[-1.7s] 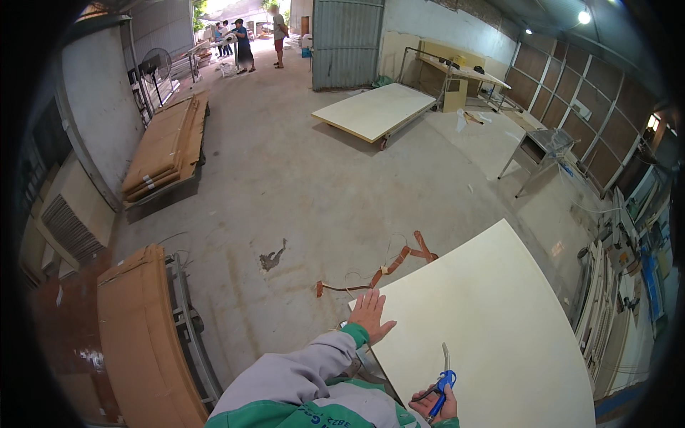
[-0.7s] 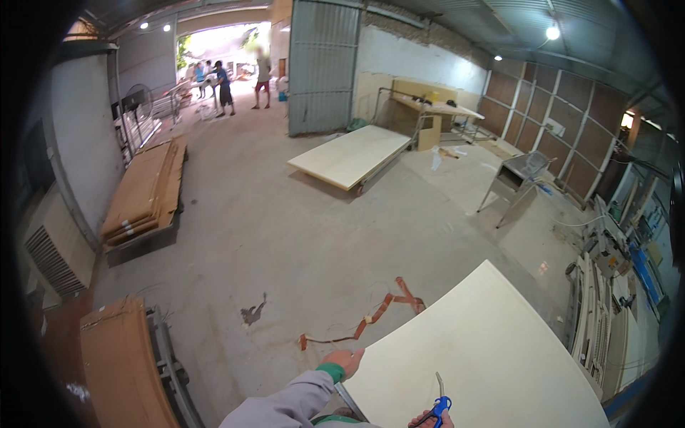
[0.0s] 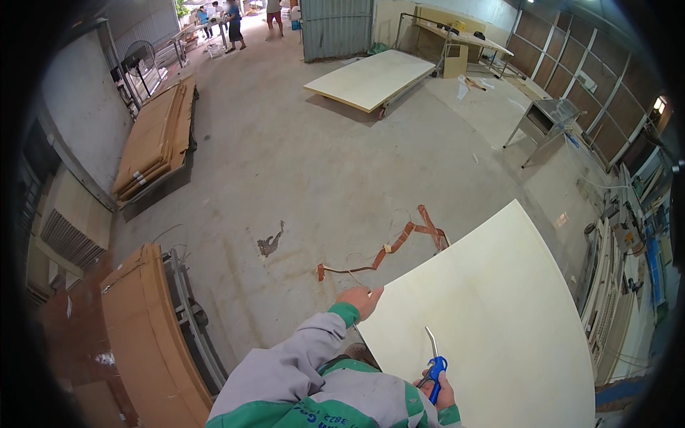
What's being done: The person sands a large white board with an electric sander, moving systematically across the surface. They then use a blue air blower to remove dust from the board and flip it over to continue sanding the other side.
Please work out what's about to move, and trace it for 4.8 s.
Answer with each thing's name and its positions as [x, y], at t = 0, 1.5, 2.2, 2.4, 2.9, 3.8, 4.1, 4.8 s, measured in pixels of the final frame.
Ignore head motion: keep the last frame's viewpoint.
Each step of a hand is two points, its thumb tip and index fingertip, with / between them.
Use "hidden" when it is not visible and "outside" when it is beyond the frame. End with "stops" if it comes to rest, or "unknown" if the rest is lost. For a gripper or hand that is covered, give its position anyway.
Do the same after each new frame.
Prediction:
blue air blow gun with hose: [437, 368] [442, 362] [441, 361] [442, 359] [419, 342] [549, 359] [544, 284] [433, 387]
left hand: [380, 290]/[368, 297] [403, 417]/[414, 404] [391, 317]/[384, 293] [391, 317]/[384, 293] [397, 313]/[390, 288] [420, 267]/[408, 277] [412, 270]/[401, 280] [408, 273]/[398, 281]
right hand: [446, 372]/[424, 376] [449, 363]/[428, 370] [445, 362]/[433, 377] [448, 356]/[435, 368] [459, 351]/[446, 360] [556, 354]/[551, 350] [543, 287]/[534, 291] [441, 392]/[427, 401]

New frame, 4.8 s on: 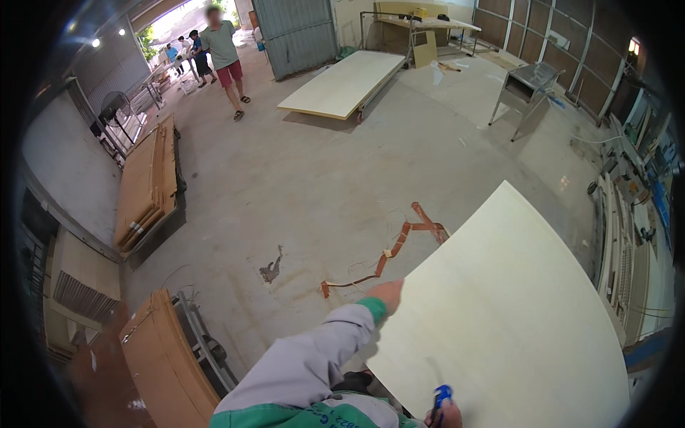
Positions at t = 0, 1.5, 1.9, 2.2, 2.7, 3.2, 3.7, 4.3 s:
blue air blow gun with hose: [442, 395] outside hidden hidden hidden hidden hidden hidden
left hand: [398, 284]/[392, 292] [474, 427]/[486, 408] outside unknown
right hand: [451, 398]/[438, 409] outside unknown

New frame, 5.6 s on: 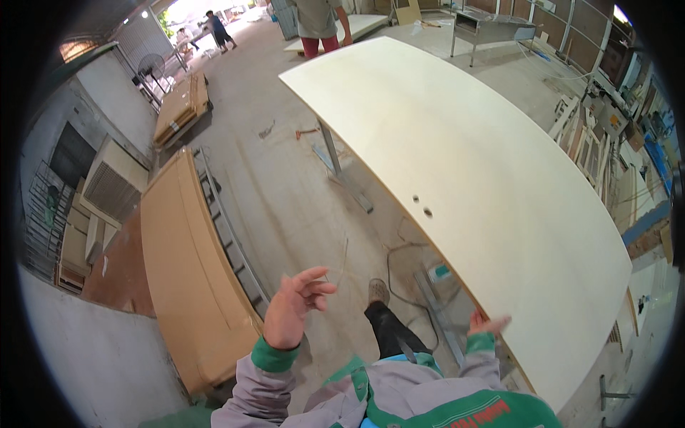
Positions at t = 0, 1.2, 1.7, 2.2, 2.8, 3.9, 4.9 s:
large white door board: [476, 171] [377, 106] [399, 123] [464, 160] [452, 157] [389, 158] [359, 220]
left hand: [279, 277]/[322, 272] [297, 89]/[286, 92] [312, 127]/[313, 119] [326, 108]/[333, 117] [321, 109]/[321, 119] [271, 147]/[284, 154] [232, 153]/[240, 157]
right hand: [511, 316]/[492, 309] [476, 261]/[470, 273] [466, 275]/[463, 283] [464, 265]/[462, 265] [440, 280]/[442, 278] [395, 349]/[402, 342] [303, 361]/[312, 350]

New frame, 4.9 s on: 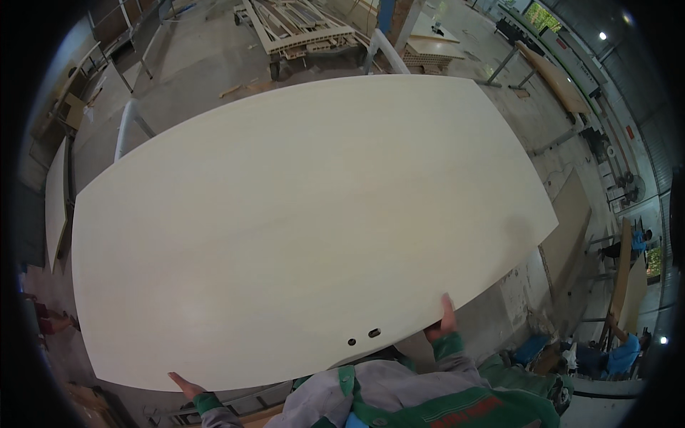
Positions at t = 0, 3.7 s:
large white door board: [300, 219] [162, 75]
left hand: [168, 374]/[171, 366] [204, 186]/[211, 175]
right hand: [447, 296]/[432, 291] outside

